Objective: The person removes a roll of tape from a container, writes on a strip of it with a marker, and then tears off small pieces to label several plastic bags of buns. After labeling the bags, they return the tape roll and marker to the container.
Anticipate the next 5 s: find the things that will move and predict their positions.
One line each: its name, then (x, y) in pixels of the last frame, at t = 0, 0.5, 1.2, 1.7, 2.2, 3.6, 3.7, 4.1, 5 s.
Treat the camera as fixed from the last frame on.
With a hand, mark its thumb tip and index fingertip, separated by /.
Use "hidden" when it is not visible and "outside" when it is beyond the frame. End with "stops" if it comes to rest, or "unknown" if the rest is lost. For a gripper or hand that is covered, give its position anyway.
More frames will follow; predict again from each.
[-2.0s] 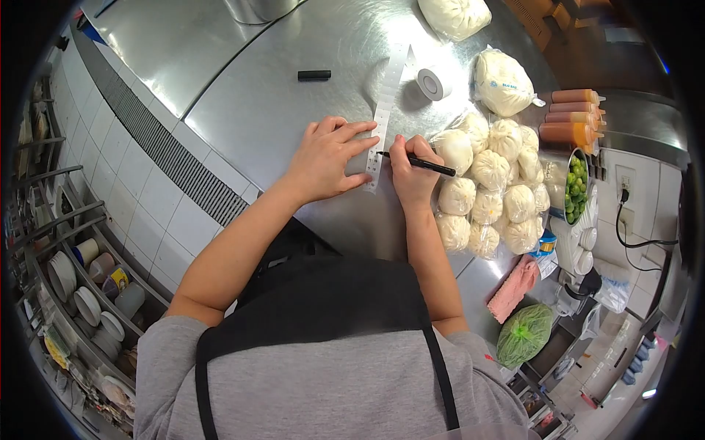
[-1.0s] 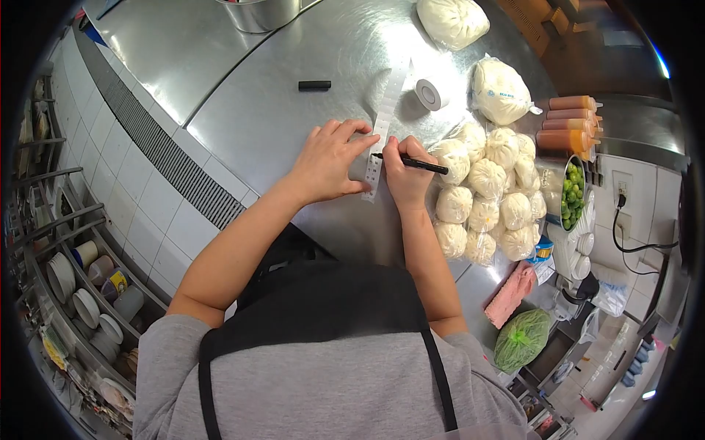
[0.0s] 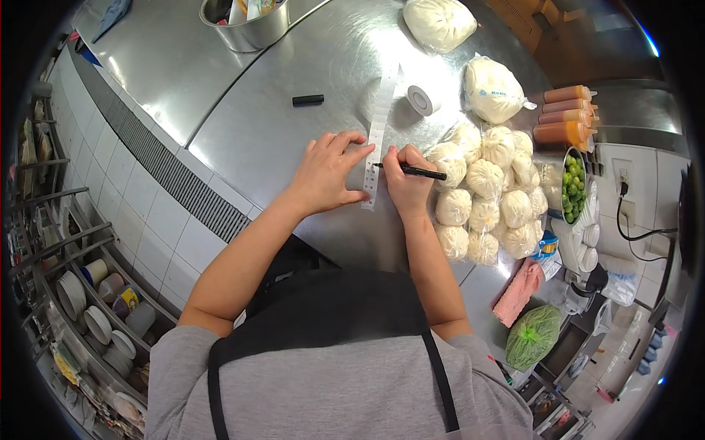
black marker pen: (412, 170) (413, 171) (408, 161) (411, 162) (414, 162) (410, 152) (413, 153) (413, 154) (412, 143)
left hand: (364, 196)/(372, 149) (363, 197)/(373, 149) (363, 197)/(371, 147) (363, 197)/(372, 148) (363, 197)/(373, 148) (362, 196)/(375, 135) (362, 196)/(375, 135) (362, 195)/(375, 135) (363, 195)/(373, 128)
right hand: (391, 149)/(402, 170) (392, 150)/(400, 169) (387, 139)/(396, 160) (392, 141)/(401, 162) (393, 142)/(404, 162) (389, 132)/(400, 153) (390, 132)/(402, 153) (393, 133)/(405, 154) (392, 124)/(405, 144)

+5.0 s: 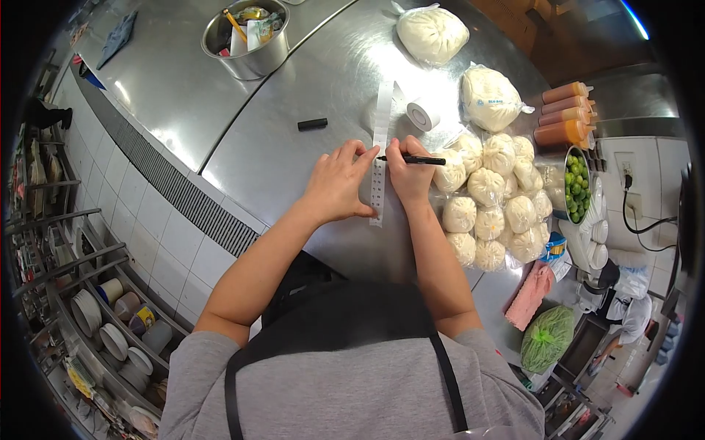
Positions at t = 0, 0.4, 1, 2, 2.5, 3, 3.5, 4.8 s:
black marker pen: (413, 159) (411, 161) (415, 163) (428, 165) (479, 254) (410, 258) (401, 243) (397, 206)
right hand: (394, 142)/(407, 161) (391, 143)/(401, 163) (396, 144)/(409, 162) (408, 143)/(416, 165) (471, 228)/(464, 220) (393, 251)/(398, 236) (381, 243)/(390, 220) (378, 205)/(391, 182)

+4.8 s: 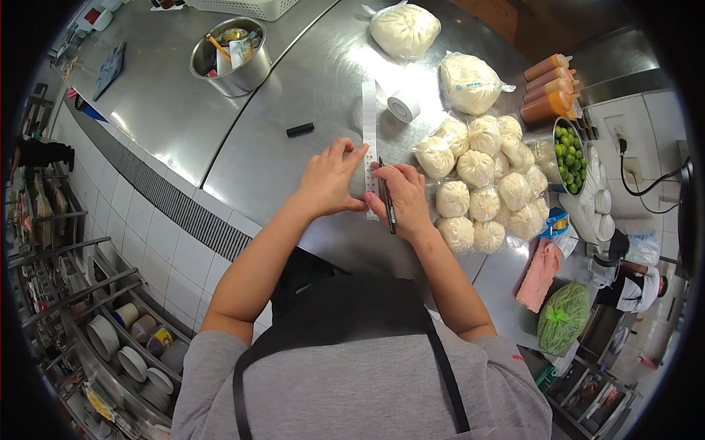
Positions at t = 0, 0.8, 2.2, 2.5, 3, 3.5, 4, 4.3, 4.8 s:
black marker pen: (387, 196) (401, 152) (400, 153) (402, 154) (399, 142) stops
left hand: (363, 205)/(365, 147) (366, 168)/(362, 144) (365, 167)/(361, 143) (365, 168)/(360, 143) (366, 164)/(359, 133) unknown
right hand: (369, 198)/(378, 174) (377, 135)/(387, 153) (381, 136)/(395, 153) (382, 137)/(396, 153) (377, 129)/(390, 144) stops

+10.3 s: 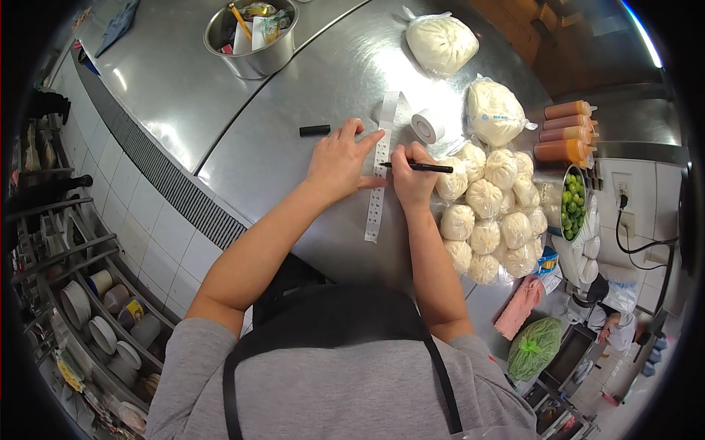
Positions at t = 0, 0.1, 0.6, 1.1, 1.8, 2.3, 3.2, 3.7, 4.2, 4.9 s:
black marker pen: (419, 167) (416, 170) (453, 188) (467, 257) (415, 311) hidden hidden hidden hidden hidden
black marker cap: (315, 130) (315, 130) (315, 130) (364, 187) hidden hidden hidden hidden hidden hidden
white label tape roll with unrolled strip: (381, 162) (381, 161) (390, 162) (390, 162) (390, 162) (390, 162) (390, 162) (390, 162) (385, 173) (398, 185)
left hand: (377, 181)/(380, 133) (378, 181)/(381, 134) (367, 168)/(368, 129) (357, 199)/(369, 194) (367, 301)/(374, 293) (413, 254)/(433, 221) (372, 232)/(363, 203) (378, 229)/(371, 216) (379, 243)/(381, 237) (398, 261)/(397, 262)
right hand: (398, 148)/(409, 166) (396, 150)/(406, 170) (439, 157)/(439, 176) (477, 228)/(457, 248) (397, 288)/(396, 301) (633, 380)/(638, 375) unknown

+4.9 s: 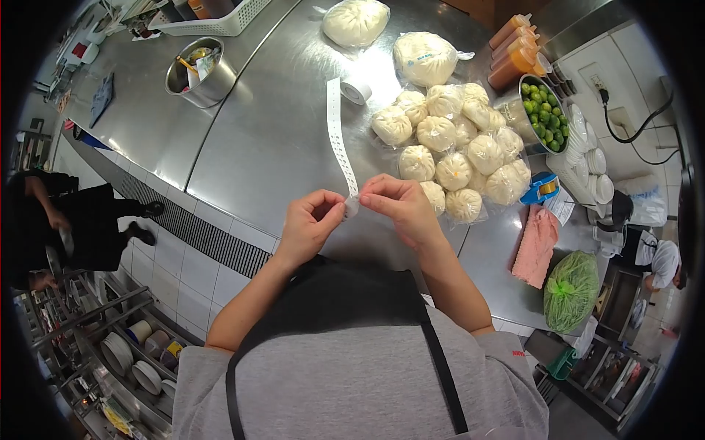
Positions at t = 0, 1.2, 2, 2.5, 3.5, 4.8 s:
white label tape roll with unrolled strip: (338, 145) (340, 153) (355, 145) (335, 141) (336, 137) (330, 136)
small white label: (357, 198) (423, 181) (423, 181) (423, 181) hidden hidden
small white label: hidden hidden (367, 218) (468, 191) hidden hidden
left hand: (342, 204)/(345, 207) (335, 200)/(345, 200) (348, 198)/(351, 186) (332, 191)/(339, 186) (325, 198)/(329, 190) (326, 198)/(332, 188)
right hand: (363, 202)/(360, 200) (356, 223)/(352, 212) (390, 219)/(388, 209) (458, 184)/(465, 182) (355, 181)/(355, 179) (340, 187)/(341, 181)

